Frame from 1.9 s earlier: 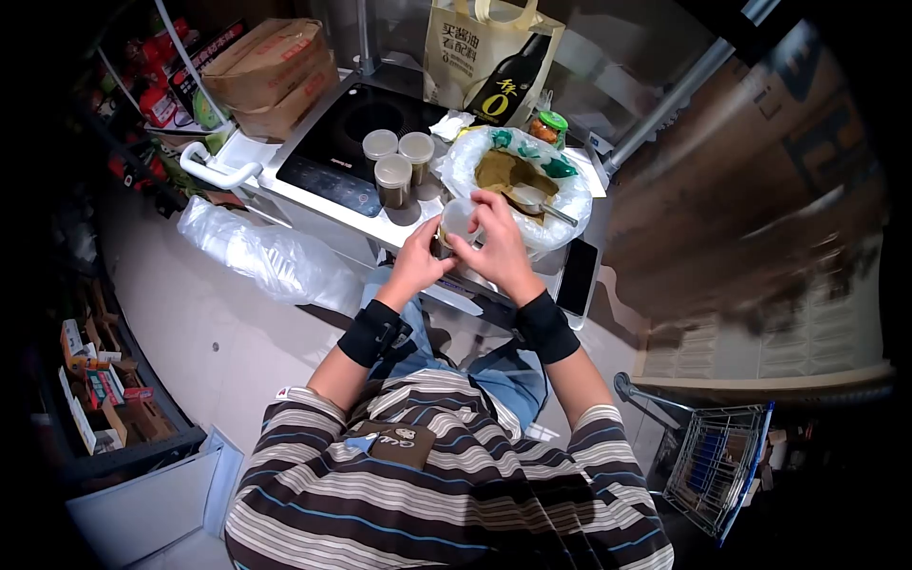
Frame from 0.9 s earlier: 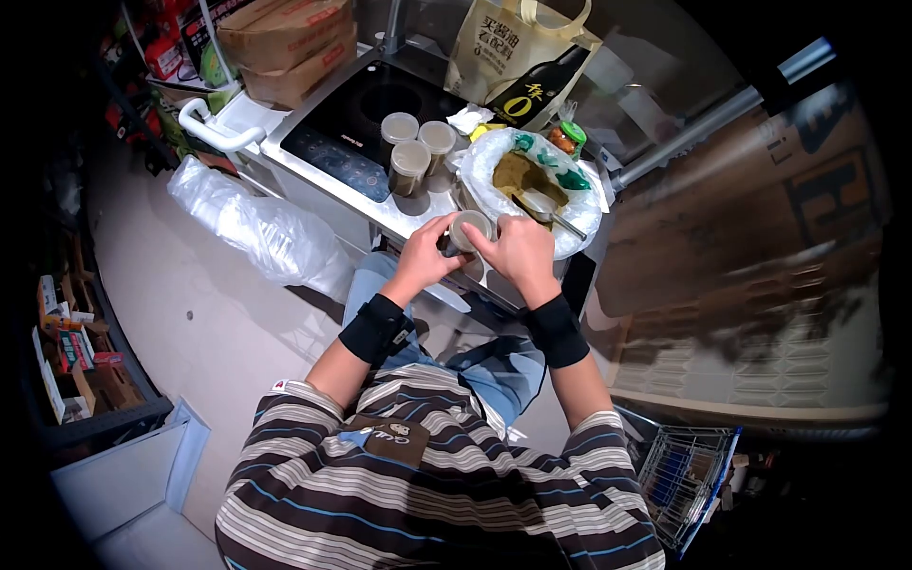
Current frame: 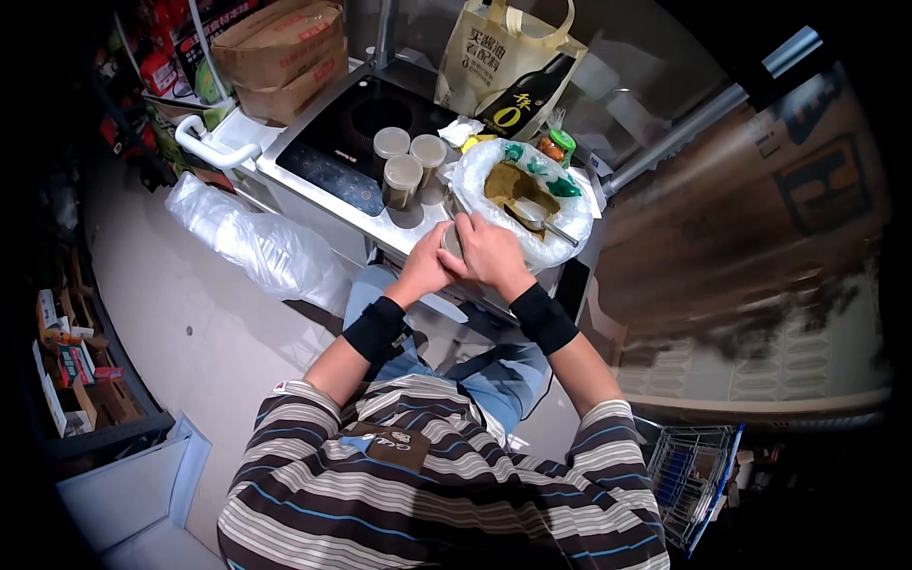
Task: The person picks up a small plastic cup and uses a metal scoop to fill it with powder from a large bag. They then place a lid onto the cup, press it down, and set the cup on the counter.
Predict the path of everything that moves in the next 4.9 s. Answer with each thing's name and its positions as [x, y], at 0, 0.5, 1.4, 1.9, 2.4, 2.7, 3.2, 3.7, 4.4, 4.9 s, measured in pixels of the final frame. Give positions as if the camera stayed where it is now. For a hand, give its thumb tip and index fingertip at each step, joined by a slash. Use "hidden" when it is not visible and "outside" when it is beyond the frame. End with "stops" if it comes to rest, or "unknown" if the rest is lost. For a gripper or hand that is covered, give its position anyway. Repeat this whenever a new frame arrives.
clear plastic jar: [453, 244] [452, 240] [429, 191] [431, 195] stops
round clear plastic lid: [456, 238] [455, 235] [437, 184] stops
clear plastic jar: hidden hidden hidden hidden hidden hidden hidden hidden [436, 256] [482, 289]
round clear plastic lid: hidden hidden hidden hidden hidden hidden hidden hidden [454, 250] [507, 284]
left hand: [461, 261]/[456, 220] [465, 249]/[454, 218] [395, 227]/[402, 218] [497, 157]/[509, 158] [284, 192]/[295, 203] [293, 263]/[292, 256] [310, 263]/[300, 243] [304, 269]/[290, 236] [438, 273]/[445, 215] [494, 313]/[493, 269]
right hand: [439, 248]/[465, 224] [442, 227]/[470, 222] [450, 227]/[456, 193] [514, 219]/[551, 192] [517, 252]/[529, 226] [473, 254]/[475, 233] [464, 273]/[464, 256] [468, 277]/[467, 264] [453, 266]/[468, 222] [489, 289]/[500, 257]

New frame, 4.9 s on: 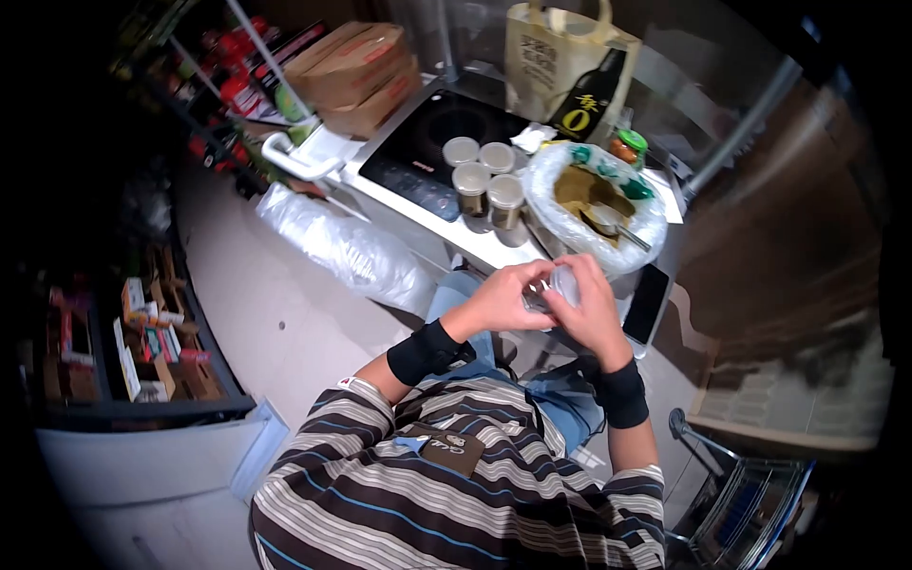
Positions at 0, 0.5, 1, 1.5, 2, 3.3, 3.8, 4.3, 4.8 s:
clear plastic jar: [542, 292] [530, 320] [540, 295] [547, 270] [554, 273] [548, 251] [558, 228] [550, 231] [564, 232]
round clear plastic lid: [563, 286] [587, 285] [608, 310] stops
metal scoop: [611, 222] [611, 222] [611, 222] [611, 222] [611, 222] [609, 219] [595, 204] [570, 192] [598, 198]
left hand: [553, 317]/[555, 272] [530, 318]/[551, 308] [545, 314]/[537, 270] [555, 290]/[548, 244] [555, 291]/[548, 243] [558, 272]/[549, 225] [576, 236]/[564, 212] [563, 243]/[552, 210] [567, 254]/[560, 202]
right hand: [547, 291]/[561, 260] [574, 291]/[576, 263] [594, 305]/[620, 303] [591, 306]/[620, 284] [590, 305]/[616, 282] [629, 234]/[638, 229] [616, 214]/[618, 212] [593, 195]/[591, 198] [626, 211]/[623, 208]

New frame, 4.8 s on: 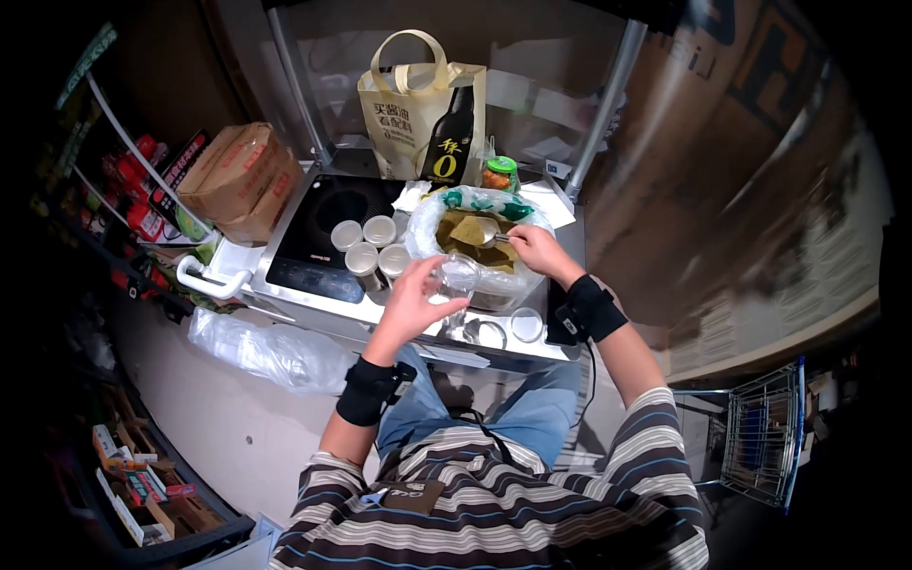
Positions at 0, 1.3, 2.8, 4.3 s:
clear plastic jar: [455, 281] [480, 224] [472, 226] [470, 225]
metal scoop: [484, 232] [531, 216] [518, 192] [526, 203]
left hand: [463, 300]/[443, 255] [475, 238]/[475, 198] [478, 239]/[461, 204] [471, 239]/[459, 200]
right hand: [511, 235]/[509, 233] [570, 217]/[563, 219] [554, 155]/[554, 160] [563, 168]/[563, 177]

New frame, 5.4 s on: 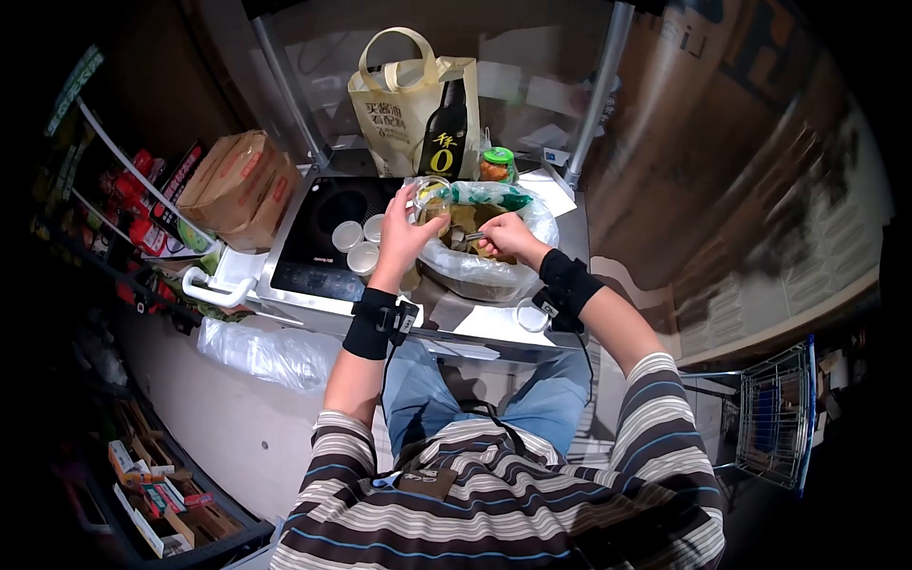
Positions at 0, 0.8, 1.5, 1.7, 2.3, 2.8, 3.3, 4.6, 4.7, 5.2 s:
clear plastic jar: [430, 207] [435, 194] [470, 215] [469, 221] [471, 221] [466, 221] [450, 204] [423, 197] [432, 199] [476, 215]
metal scoop: [465, 238] [496, 219] [518, 202] [509, 208] [497, 199] [514, 168] [518, 216] [492, 218] [505, 211] [530, 184]
left hand: [446, 213]/[419, 182] [450, 206]/[422, 171] [470, 229]/[459, 189] [474, 232]/[462, 193] [478, 233]/[460, 196] [480, 226]/[451, 201] [465, 215]/[432, 185] [439, 209]/[406, 180] [445, 211]/[415, 179] [479, 229]/[462, 190]
right hand: [483, 226]/[476, 231] [536, 214]/[526, 215] [569, 190]/[556, 192] [551, 186]/[547, 188] [519, 153]/[523, 160] [562, 130]/[560, 135] [537, 187]/[540, 190] [535, 198]/[529, 201] [552, 193]/[545, 195] [585, 160]/[575, 166]

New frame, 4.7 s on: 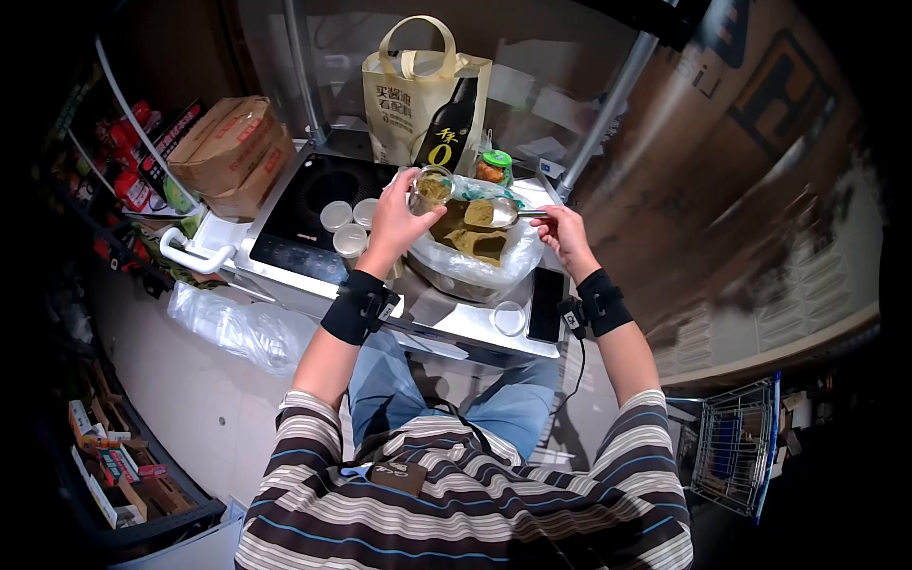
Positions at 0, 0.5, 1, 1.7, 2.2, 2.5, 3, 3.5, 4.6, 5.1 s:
clear plastic jar: [430, 191] [470, 213] [468, 220] [455, 211] [447, 212] [449, 213] [448, 212] [455, 211] [470, 225] [467, 219]
metal scoop: [497, 214] [528, 191] [502, 203] [515, 216] [501, 229] [494, 233] [491, 236] [519, 216] [498, 198] [515, 183]
left hand: [441, 205]/[416, 168] [471, 228]/[460, 187] [474, 233]/[463, 194] [461, 221]/[438, 187] [455, 224]/[432, 189] [458, 225]/[436, 191] [457, 224]/[434, 188] [460, 225]/[442, 187] [475, 236]/[462, 198] [473, 229]/[455, 193]
right hand: [546, 203]/[539, 204] [586, 176]/[575, 180] [535, 162]/[533, 175] [536, 194]/[538, 199] [520, 212]/[520, 209] [517, 213]/[515, 214] [529, 210]/[523, 219] [574, 197]/[565, 205] [531, 154]/[531, 167] [556, 143]/[554, 156]

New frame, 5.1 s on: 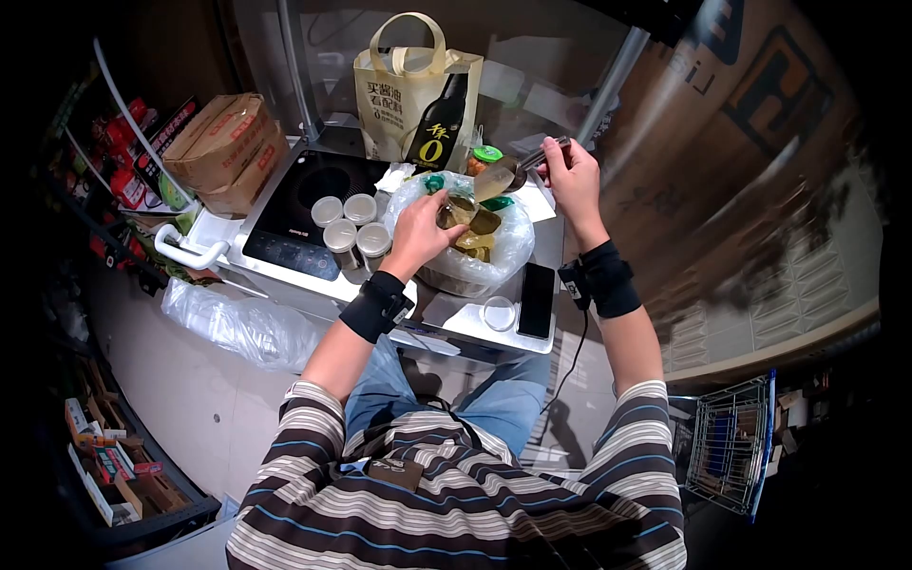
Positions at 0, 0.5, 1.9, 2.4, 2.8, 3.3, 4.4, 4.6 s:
clear plastic jar: [456, 214] [457, 213] [436, 195] [416, 194] [418, 197] [413, 194] [443, 206] [451, 212]
metal scoop: [503, 177] [503, 178] [508, 205] [453, 227] [457, 230] [452, 222] [513, 189] [497, 188]
left hand: [462, 224]/[444, 188] [465, 224]/[441, 187] [443, 208]/[419, 170] [424, 206]/[400, 169] [427, 208]/[405, 170] [423, 207]/[401, 170] [448, 219]/[434, 178] [456, 222]/[442, 181]
right hand: [544, 137]/[543, 150] [550, 139]/[543, 150] [547, 169]/[545, 181] [481, 209]/[480, 215] [475, 208]/[474, 219] [484, 204]/[478, 210] [569, 176]/[560, 179] [550, 166]/[542, 170]

